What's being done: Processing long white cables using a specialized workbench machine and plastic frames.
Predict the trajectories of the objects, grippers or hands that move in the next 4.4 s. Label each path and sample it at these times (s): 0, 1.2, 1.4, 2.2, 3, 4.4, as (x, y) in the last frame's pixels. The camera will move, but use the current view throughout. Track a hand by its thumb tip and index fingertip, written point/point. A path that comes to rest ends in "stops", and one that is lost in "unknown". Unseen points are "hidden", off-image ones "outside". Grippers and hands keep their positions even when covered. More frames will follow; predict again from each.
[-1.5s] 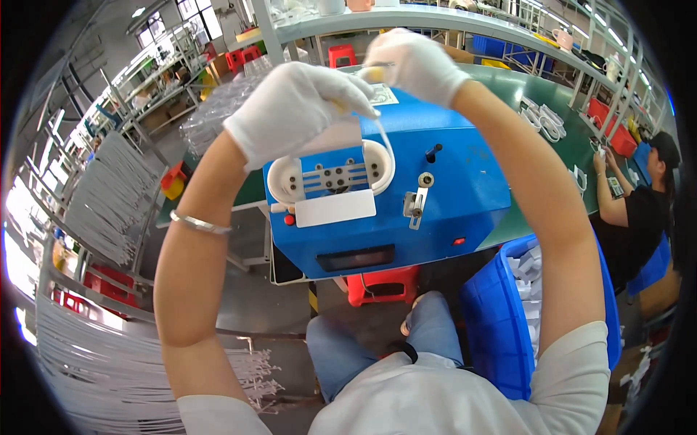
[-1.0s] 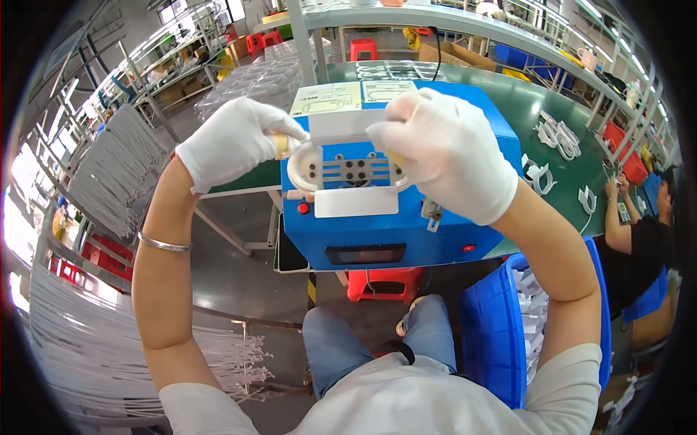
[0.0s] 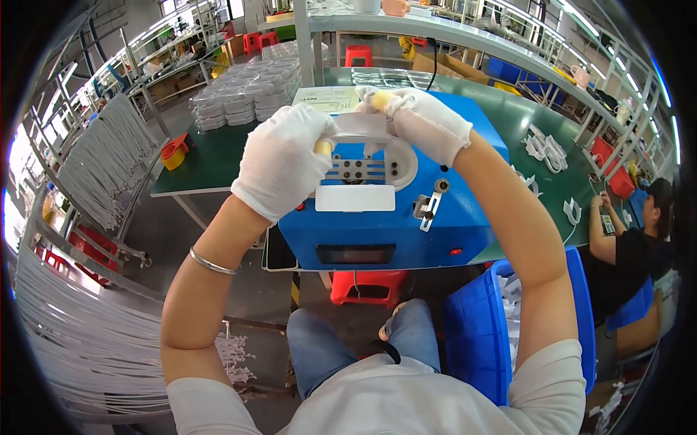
coiled white cable in white holder: (357, 165) (355, 165) (355, 160) (343, 167) (381, 351) (397, 378)
left hand: (325, 144)/(327, 133) (294, 181)/(288, 151) (256, 171)/(243, 137) (327, 212)/(337, 197) (375, 332)/(380, 317) (385, 335)/(392, 338)
right hand: (372, 100)/(361, 116) (373, 137)/(369, 137) (374, 135)/(374, 133) (366, 137)/(365, 135) (403, 325)/(397, 321) (407, 340)/(403, 339)

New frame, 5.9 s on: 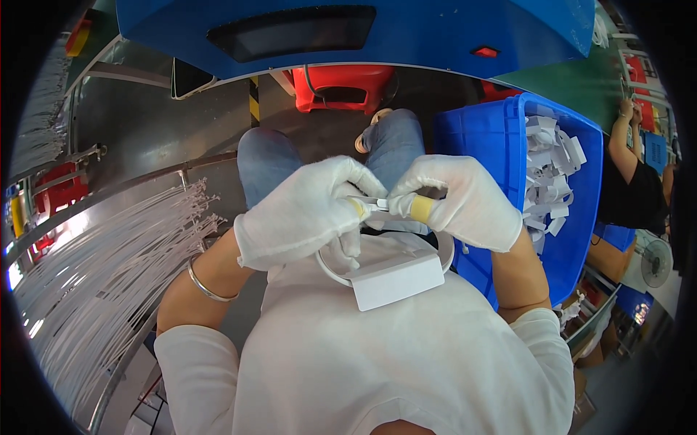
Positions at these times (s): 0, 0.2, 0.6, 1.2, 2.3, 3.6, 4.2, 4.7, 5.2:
coiled white cable in white holder: (390, 252) (389, 259) (389, 261) (450, 156) (590, 105) hidden hidden hidden hidden
white cable holder with flaps: hidden hidden hidden hidden (516, 154) (479, 184) hidden hidden hidden
left hand: (365, 202)/(371, 198) (364, 225)/(373, 203) (359, 226)/(366, 208) (342, 176)/(348, 123) (330, 184)/(336, 158) (457, 121)/(481, 44) unknown
right hand: (406, 210)/(400, 202) (412, 223)/(409, 221) (385, 218)/(399, 207) (506, 159)/(501, 159) (520, 164)/(521, 147) (439, 138)/(434, 103) (532, 53)/(491, 46) unknown

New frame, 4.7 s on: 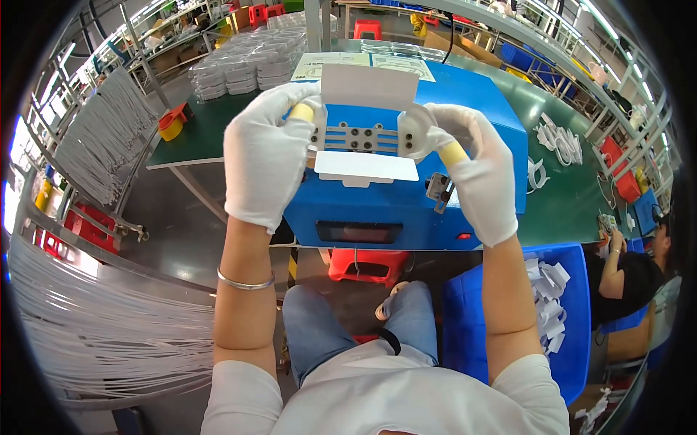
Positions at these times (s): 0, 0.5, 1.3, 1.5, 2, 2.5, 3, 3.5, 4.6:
long white cable: hidden hidden hidden hidden hidden hidden hidden (393, 296) (395, 251)
left hand: (310, 108)/(315, 92) (333, 179)/(342, 179) (252, 225)/(254, 214) (105, 256)/(87, 258) (266, 174)/(275, 161) (175, 271)/(177, 283) (347, 304)/(353, 278) (318, 282)/(316, 272) (280, 206)/(281, 211)
right hand: (437, 129)/(436, 113) (409, 99)/(404, 74) (441, 248)/(429, 232) (401, 307)/(397, 300) (377, 322)/(380, 322) (372, 311)/(373, 305) (336, 330)/(319, 309) (425, 296)/(412, 301) (470, 287)/(471, 288)

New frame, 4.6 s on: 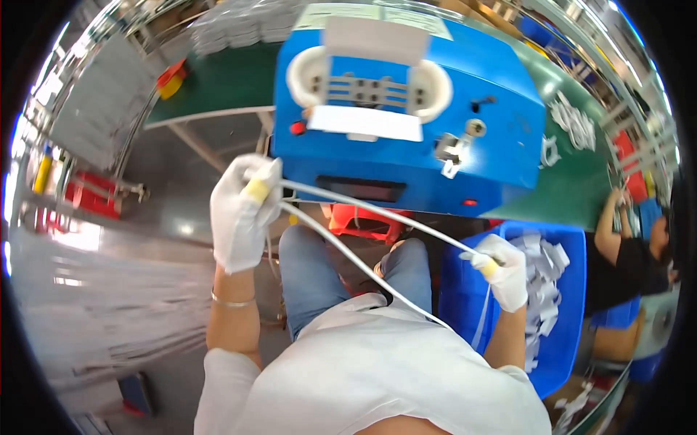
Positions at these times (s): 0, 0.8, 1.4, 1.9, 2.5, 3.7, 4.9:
long white cable: (392, 215) (468, 172) (450, 284) (513, 282) (500, 241) (465, 119) (328, 63)
left hand: (270, 165)/(272, 170) (297, 108)/(290, 105) (252, 204)/(257, 188) (326, 300)/(344, 276) (378, 282)/(391, 269) (381, 279)/(394, 258) (281, 53)/(303, 49)
right hand: (469, 260)/(469, 260) (528, 199)/(526, 205) (554, 118)/(551, 121) (582, 155)/(578, 161) (539, 172)/(537, 182) (514, 138)/(512, 141) (414, 67)/(397, 51)

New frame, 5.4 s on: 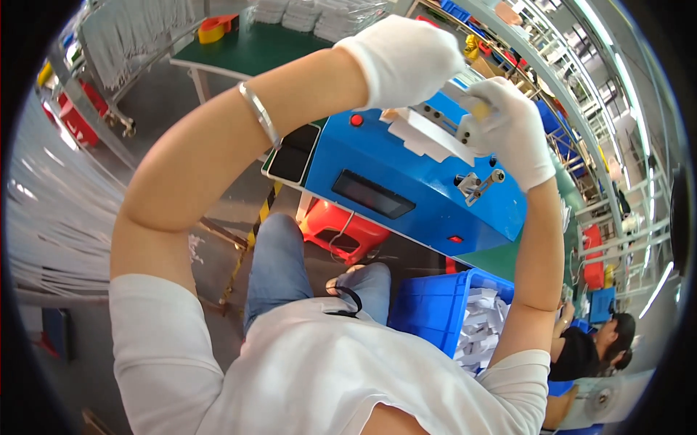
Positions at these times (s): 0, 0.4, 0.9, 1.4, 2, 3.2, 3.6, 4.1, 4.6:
white cable holder with flaps: (430, 122) (434, 121) (439, 119) (438, 119) (443, 116) (544, 134) (555, 244) stops
long white cable: (441, 107) (460, 111) (449, 102) (448, 97) (438, 104) (538, 174) (556, 247) stops
white cable holder with flaps: hidden hidden hidden hidden hidden hidden hidden (510, 294) (524, 220)
left hand: (429, 74)/(433, 70) (427, 75)/(431, 71) (423, 82)/(443, 63) (426, 78)/(441, 62) (381, 90)/(385, 70) (443, 202)/(413, 109) (320, 212)/(309, 190) (372, 229)/(372, 207) (487, 242)/(494, 224)
right hand: (472, 106)/(472, 94) (482, 66)/(460, 76) (472, 99)/(466, 94) (477, 103)/(468, 90) (511, 92)/(474, 86) (554, 135)/(546, 135) (525, 288)/(525, 290) (513, 306)/(511, 307) (514, 239)/(492, 230)

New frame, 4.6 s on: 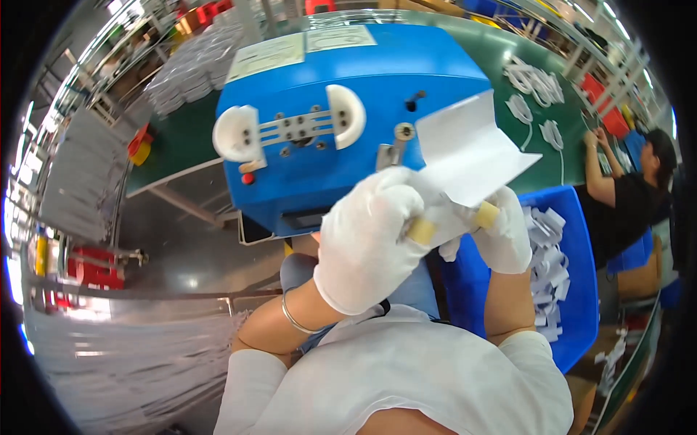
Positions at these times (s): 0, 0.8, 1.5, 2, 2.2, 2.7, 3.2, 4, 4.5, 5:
white cable holder with flaps: (463, 169) (287, 127) (294, 128) stops
long white cable: hidden hidden hidden hidden hidden hidden hidden (390, 244) (360, 215) (407, 258)
left hand: (433, 220)/(414, 208) (232, 116)/(221, 102) (300, 178)/(315, 173) (179, 233)/(176, 224) (98, 302)/(87, 307) (97, 331)/(97, 330) (199, 224)/(196, 213) (213, 293)/(222, 298) (271, 205)/(291, 209) (231, 151)/(235, 152)
right hand: (470, 193)/(445, 189) (357, 105)/(356, 79) (325, 89)/(313, 84) (399, 188)/(387, 164) (373, 236)/(365, 226) (357, 273)/(350, 267) (299, 283)/(289, 262) (473, 243)/(457, 245) (431, 228)/(426, 227) (474, 190)/(478, 195)

